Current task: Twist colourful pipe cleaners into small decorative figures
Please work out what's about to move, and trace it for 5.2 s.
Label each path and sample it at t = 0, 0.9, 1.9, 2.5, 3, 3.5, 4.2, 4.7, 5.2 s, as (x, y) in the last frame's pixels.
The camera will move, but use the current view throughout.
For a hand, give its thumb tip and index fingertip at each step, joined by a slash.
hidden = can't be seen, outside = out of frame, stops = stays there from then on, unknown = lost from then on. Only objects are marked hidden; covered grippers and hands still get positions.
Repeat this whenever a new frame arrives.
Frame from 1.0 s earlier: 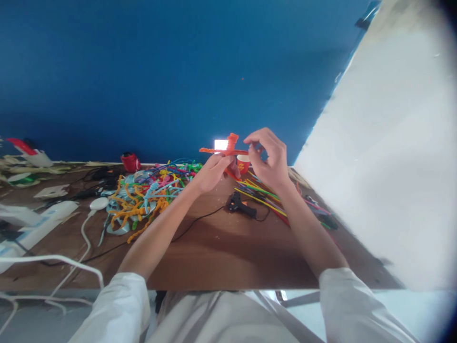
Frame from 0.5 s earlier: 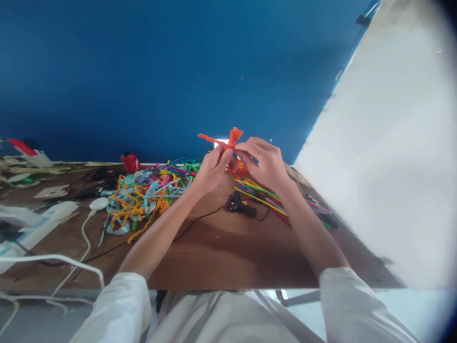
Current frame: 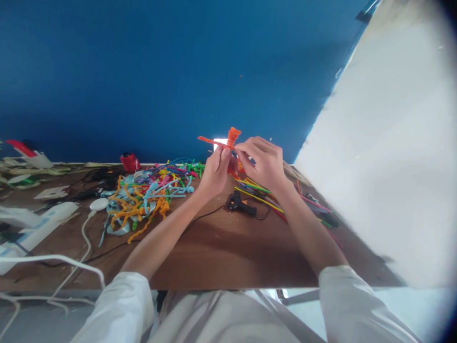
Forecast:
orange pipe cleaner figure: (230, 148) (231, 149) (229, 149) (228, 150) (232, 148) (221, 144) stops
left hand: (230, 147)/(233, 161) (234, 149)/(232, 153) (228, 142)/(226, 150) (228, 143)/(227, 153) (234, 149)/(232, 152) (222, 140)/(222, 149) (226, 144)/(223, 146) (221, 140)/(221, 145) (225, 143)/(221, 146)
right hand: (242, 151)/(234, 154) (239, 152)/(237, 157) (248, 148)/(236, 144) (242, 154)/(236, 156) (238, 151)/(240, 157) (243, 148)/(240, 148) (244, 149)/(252, 156) (249, 147)/(244, 149) (252, 146)/(252, 151)

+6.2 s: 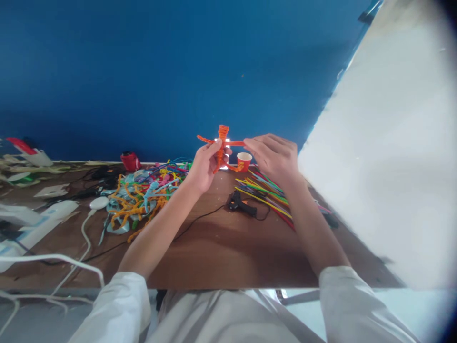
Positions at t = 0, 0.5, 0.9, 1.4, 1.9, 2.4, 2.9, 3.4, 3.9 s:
orange pipe cleaner figure: (222, 146) (223, 143) (227, 149) (222, 146) (221, 151) (220, 145) (215, 145) (223, 156) (227, 153)
left hand: (223, 138)/(225, 148) (227, 142)/(221, 147) (227, 151)/(226, 148) (230, 143)/(225, 157) (227, 149)/(222, 154) (229, 144)/(225, 158) (227, 145)/(223, 154) (228, 142)/(228, 157) (232, 149)/(233, 154)
right hand: (252, 149)/(242, 147) (245, 145)/(248, 151) (241, 153)/(248, 157) (243, 148)/(244, 153) (245, 154)/(238, 155) (242, 147)/(242, 153) (234, 152)/(239, 156) (240, 156)/(231, 158) (238, 152)/(236, 156)

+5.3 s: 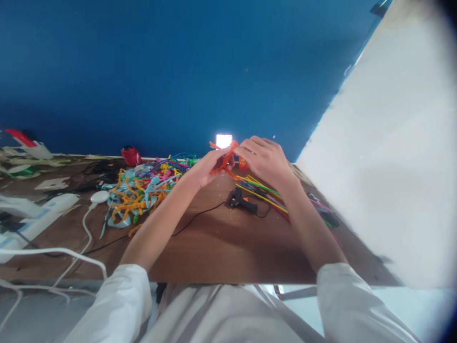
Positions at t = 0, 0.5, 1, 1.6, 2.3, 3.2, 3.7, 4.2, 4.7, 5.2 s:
orange pipe cleaner figure: (229, 155) (231, 146) (228, 147) (230, 154) (230, 150) (235, 153) (224, 145) (226, 148) (224, 150) (216, 145)
left hand: (233, 145)/(234, 158) (232, 147)/(230, 156) (231, 141)/(228, 158) (236, 144)/(231, 164) (235, 143)/(232, 154) (230, 154)/(234, 156) (236, 146)/(233, 151) (232, 144)/(235, 150) (218, 146)/(223, 149) (227, 142)/(227, 148)
right hand: (244, 152)/(239, 156) (234, 151)/(236, 156) (234, 151)/(237, 153) (238, 151)/(236, 156) (239, 149)/(240, 150) (237, 145)/(245, 156) (237, 145)/(239, 152) (239, 144)/(241, 151) (225, 142)/(236, 153) (237, 145)/(232, 146)

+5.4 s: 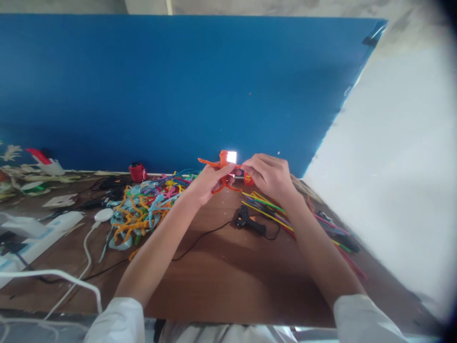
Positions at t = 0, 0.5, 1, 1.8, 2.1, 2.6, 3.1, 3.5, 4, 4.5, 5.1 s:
orange pipe cleaner figure: (223, 166) (235, 178) (232, 164) (233, 170) (236, 165) (239, 161) (236, 161) (233, 160) (236, 159) (241, 159) (231, 161)
left hand: (237, 164)/(237, 171) (232, 173)/(235, 177) (244, 168)/(242, 169) (240, 166)/(242, 176) (242, 170)/(241, 171) (237, 166)/(234, 160) (239, 165)/(229, 164) (239, 162)/(227, 161) (240, 164)/(228, 159) (241, 166)/(233, 162) (240, 165)/(231, 154)
right hand: (245, 167)/(244, 172) (242, 160)/(246, 173) (256, 151)/(258, 168) (247, 169)/(245, 176) (244, 163)/(249, 177) (246, 157)/(248, 171) (246, 157)/(246, 167) (249, 160)/(245, 161) (247, 163)/(246, 167) (250, 159)/(248, 156) (258, 164)/(244, 159)

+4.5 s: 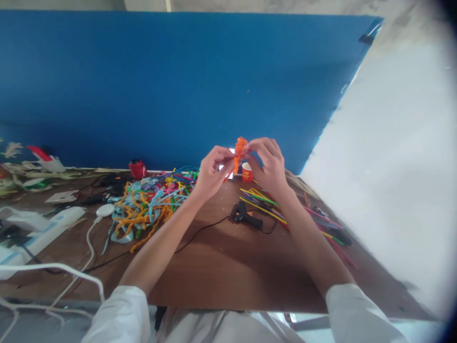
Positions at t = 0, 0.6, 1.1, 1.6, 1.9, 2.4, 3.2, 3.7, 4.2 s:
orange pipe cleaner figure: (238, 155) (229, 157) (235, 160) (238, 161) (244, 172) (231, 164) (233, 160) (236, 159) (237, 163)
left hand: (238, 162)/(230, 158) (237, 161)/(229, 150) (241, 165)/(238, 157) (235, 165)/(237, 162) (233, 171)/(242, 170) (236, 163)/(232, 161) (234, 165)/(233, 160) (237, 165)/(232, 149) (242, 168)/(228, 151)
right hand: (247, 155)/(245, 152) (254, 159)/(241, 155) (242, 161)/(240, 161) (239, 165)/(237, 169) (244, 176)/(240, 174) (239, 164)/(236, 166) (235, 165)/(237, 168) (243, 156)/(241, 145) (243, 155)/(239, 156)

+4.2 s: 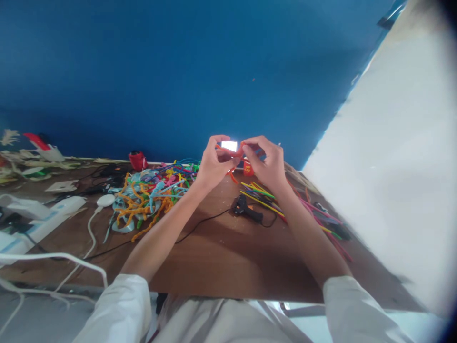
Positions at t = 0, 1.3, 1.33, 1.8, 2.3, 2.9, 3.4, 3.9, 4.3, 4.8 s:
orange pipe cleaner figure: (239, 155) (248, 155) (248, 155) (249, 158) (254, 159) (247, 158) (248, 161) (250, 157) (244, 162) (251, 154)
left hand: (244, 160)/(230, 142) (239, 147)/(237, 154) (239, 147)/(237, 155) (242, 162)/(241, 171) (230, 161)/(239, 159) (241, 159)/(234, 172) (245, 165)/(238, 174) (241, 163)/(239, 167) (232, 168)/(239, 167) (237, 152)/(236, 165)
right hand: (246, 147)/(242, 148) (247, 151)/(250, 154) (246, 152)/(249, 154) (251, 153)/(251, 155) (251, 154)/(252, 158) (248, 158)/(247, 156) (244, 164)/(246, 166) (243, 158)/(248, 165) (242, 163)/(248, 169) (243, 153)/(243, 156)

